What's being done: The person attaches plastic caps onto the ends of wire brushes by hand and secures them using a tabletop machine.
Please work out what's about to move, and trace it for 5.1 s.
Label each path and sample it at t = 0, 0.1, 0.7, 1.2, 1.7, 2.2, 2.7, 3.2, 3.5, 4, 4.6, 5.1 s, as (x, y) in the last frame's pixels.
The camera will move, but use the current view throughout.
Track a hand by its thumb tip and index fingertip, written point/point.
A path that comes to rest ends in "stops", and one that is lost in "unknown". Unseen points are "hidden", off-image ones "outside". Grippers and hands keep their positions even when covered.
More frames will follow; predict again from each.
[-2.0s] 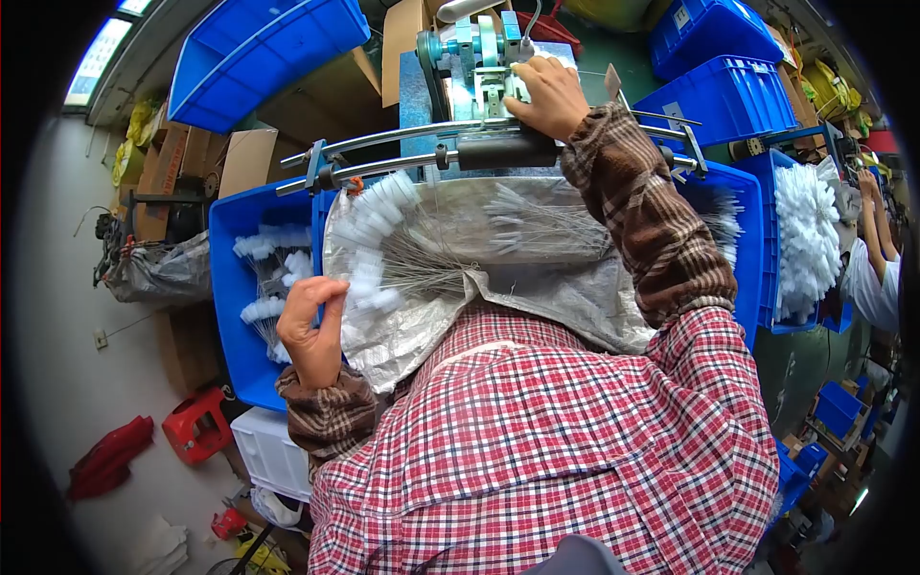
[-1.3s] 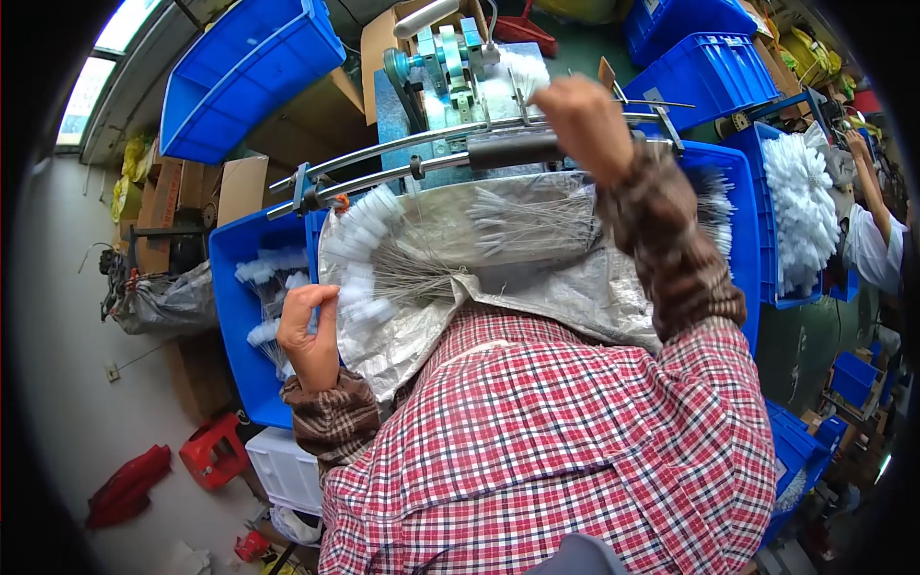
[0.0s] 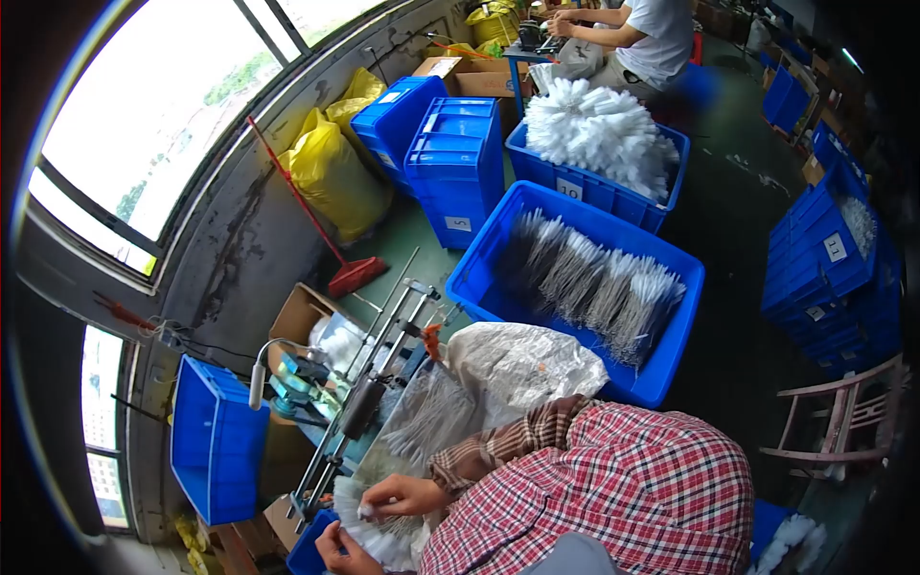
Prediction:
white-bristled wire brush: (374, 507) (371, 487) (365, 453) (390, 362) (427, 275) (319, 347) stops
white-bristled wire brush: hidden hidden hidden (310, 563) (390, 497) (354, 498) (354, 496) (359, 497) stops
left hand: (338, 530)/(334, 528) (332, 530)/(329, 528) (315, 528)/(309, 521) (280, 572)/(273, 568) (361, 500)/(356, 492) (325, 520)/(318, 514) (323, 515)/(318, 509) (330, 516)/(323, 510) stops
right hand: (372, 513)/(367, 512) (371, 494)/(365, 498) (366, 451)/(360, 459) (389, 348)/(379, 349) (420, 229)/(410, 224) (306, 370)/(307, 369) (308, 366)/(309, 370) (307, 367)/(309, 371) (307, 369)/(305, 370) (326, 384)/(315, 360) (320, 382)/(314, 362) (316, 358)/(314, 359)

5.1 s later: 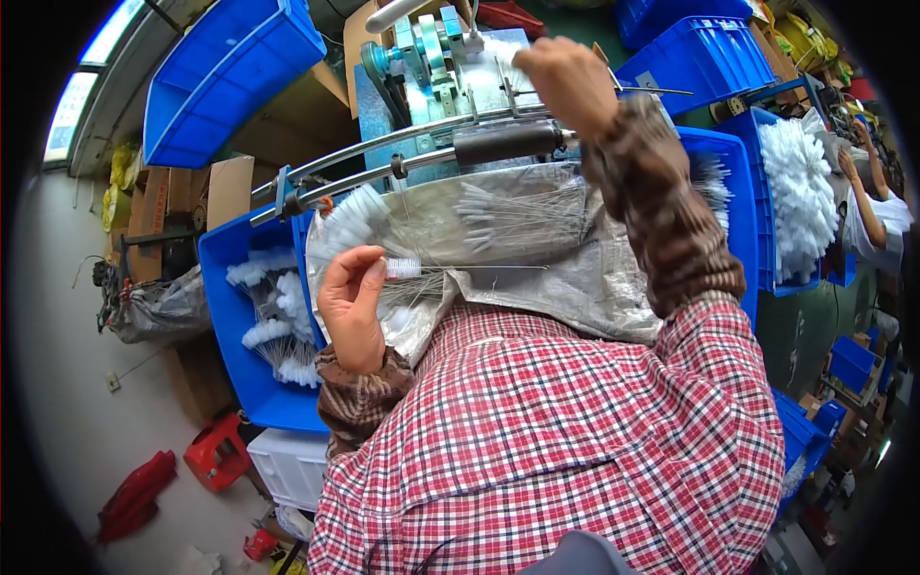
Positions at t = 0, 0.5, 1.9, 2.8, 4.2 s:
white-bristled wire brush: (447, 267) (457, 244) (612, 152) (767, 195) (677, 182)
left hand: (379, 264)/(377, 250) (435, 253)/(436, 243) (367, 332)/(367, 322) (483, 268)/(479, 264) (571, 317)/(573, 311)
right hand: (533, 67)/(525, 65) (470, 268)/(462, 255) (618, 157)/(614, 149) (780, 188)/(775, 177) (695, 175)/(678, 165)

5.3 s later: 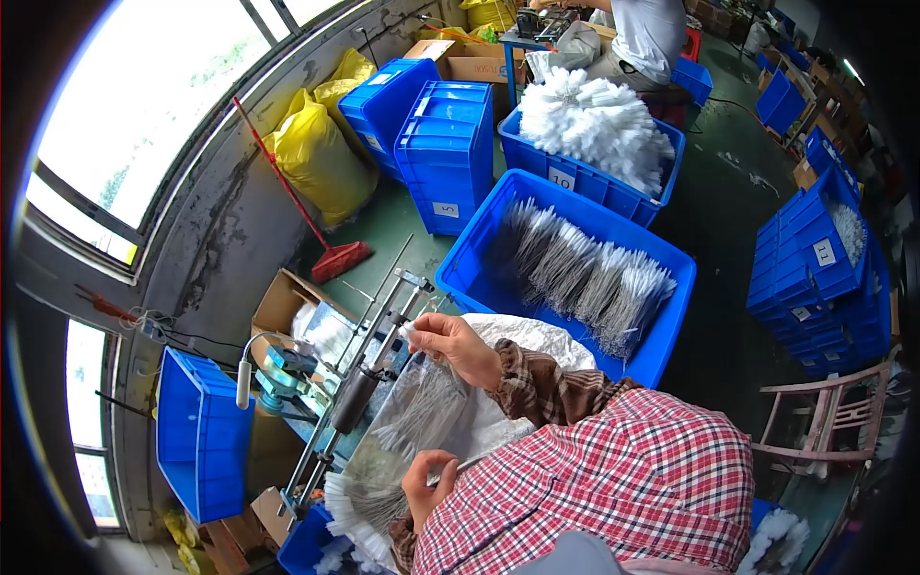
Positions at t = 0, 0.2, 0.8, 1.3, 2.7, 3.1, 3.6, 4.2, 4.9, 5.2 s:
left hand: (453, 463)/(449, 460) (453, 462)/(448, 460) (453, 461)/(449, 458) (453, 462)/(448, 457) (449, 456)/(444, 453) (453, 455)/(449, 453) (457, 454)/(453, 453) (442, 457)/(438, 455) (373, 476)/(370, 477) (383, 466)/(378, 466)

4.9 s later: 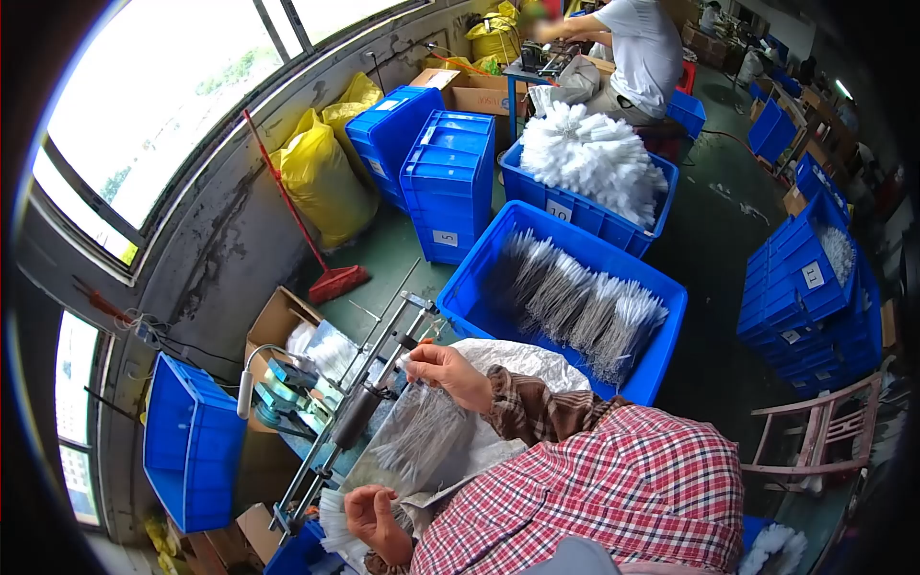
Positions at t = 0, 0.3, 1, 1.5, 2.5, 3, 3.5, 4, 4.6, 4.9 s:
white-bristled wire brush: (410, 372) (410, 369) (408, 379) (410, 375) (417, 360) (424, 350) (479, 299) (476, 306) (468, 308) (460, 316)
left hand: (380, 489)/(376, 491) (387, 481)/(381, 481) (394, 474)/(391, 475) (393, 471)/(390, 473) (380, 475)/(382, 478) (375, 484)/(378, 486) (381, 486)/(381, 487) (391, 483)/(391, 483) (390, 484)/(390, 484) (377, 484)/(378, 485)
right hand: (410, 366)/(404, 366) (411, 362)/(405, 363) (410, 371)/(405, 374) (411, 369)/(405, 368) (416, 354)/(411, 354) (421, 338)/(415, 338) (472, 274)/(465, 273) (470, 284)/(464, 285) (463, 290)/(457, 288) (455, 298)/(449, 298)

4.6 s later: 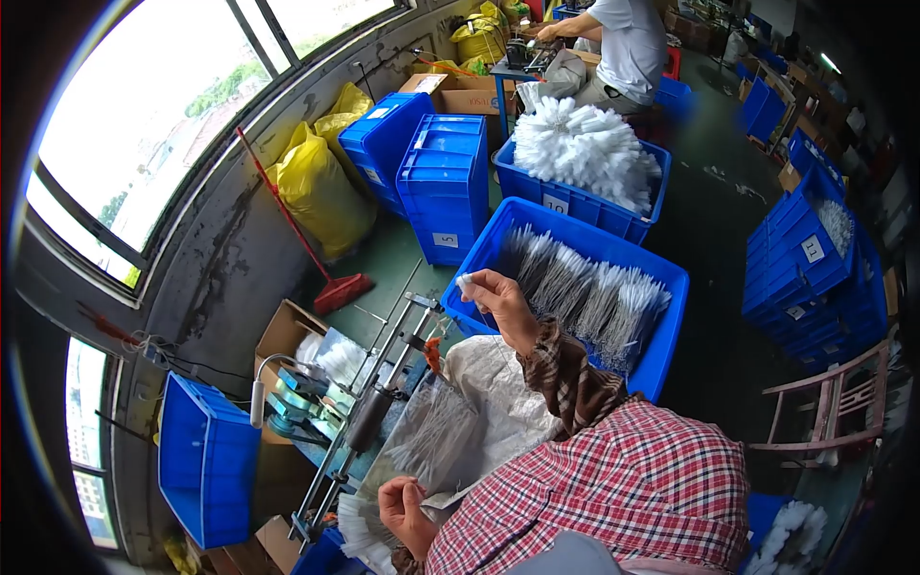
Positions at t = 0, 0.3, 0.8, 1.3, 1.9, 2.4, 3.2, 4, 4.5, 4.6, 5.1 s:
white-bristled wire brush: (473, 303) (466, 312) (446, 330) (440, 337) (425, 362) (439, 352) (505, 305) (477, 291) (487, 316) (487, 320) (455, 342)
white-bristled wire brush: hidden hidden hidden hidden (407, 514) (401, 517) (424, 505) (429, 501) (432, 496) (432, 498) (427, 504)
left hand: (408, 483)/(407, 484) (394, 484)/(395, 485) (389, 489)/(391, 490) (385, 490)/(387, 491) (376, 507)/(380, 508) (372, 505)/(376, 506) (401, 492)/(401, 493) (406, 487)/(406, 490) (408, 483)/(409, 485) (409, 484)/(410, 486) (401, 493)/(402, 495)
right hand: (467, 286)/(461, 284) (460, 295)/(454, 295) (442, 316)/(437, 317) (437, 325)/(430, 324) (421, 351)/(418, 354) (437, 341)/(430, 338) (499, 274)/(493, 274) (467, 265)/(462, 267) (480, 299)/(475, 298) (479, 304)/(474, 304) (453, 327)/(448, 326)

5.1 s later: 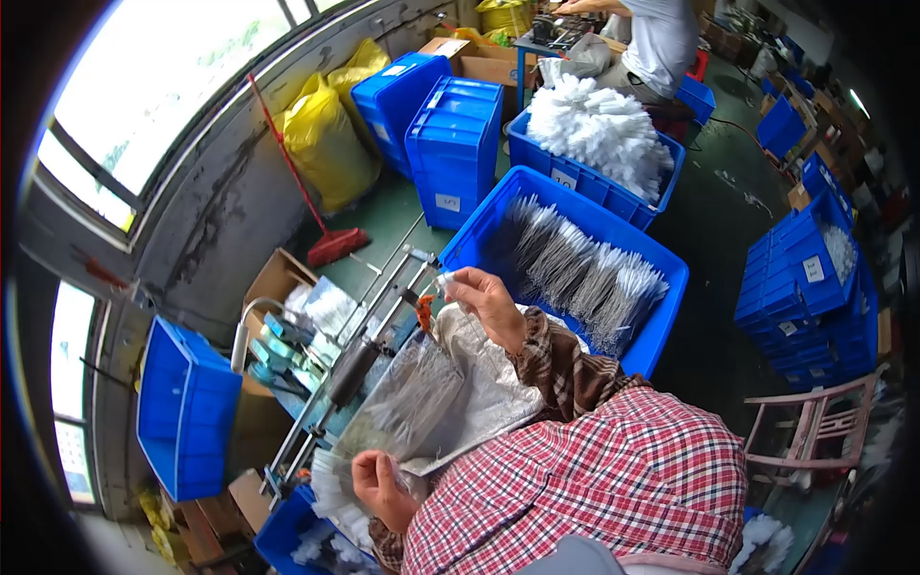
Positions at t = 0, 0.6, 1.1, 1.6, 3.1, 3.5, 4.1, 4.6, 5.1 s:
white-bristled wire brush: (450, 299) (327, 337) (310, 313) (310, 313) (308, 323) (319, 313) (344, 381) hidden hidden
white-bristled wire brush: (404, 467) (351, 508) (356, 517) (356, 519) (332, 512) (339, 496) (354, 471) (327, 420) (312, 315)
left hand: (379, 454)/(380, 456) (324, 508)/(324, 506) (326, 516)/(326, 514) (326, 520)/(327, 518) (299, 528)/(297, 523) (309, 514)/(308, 511) (330, 487)/(326, 485) (326, 467)/(307, 458) (357, 523)/(340, 519)
right hand: (450, 284)/(445, 282) (316, 343)/(314, 341) (302, 336)/(303, 337) (298, 337)/(299, 339) (309, 367)/(304, 345) (317, 354)/(308, 330) (351, 376)/(347, 377) (324, 423)/(320, 421) (300, 334)/(302, 334)

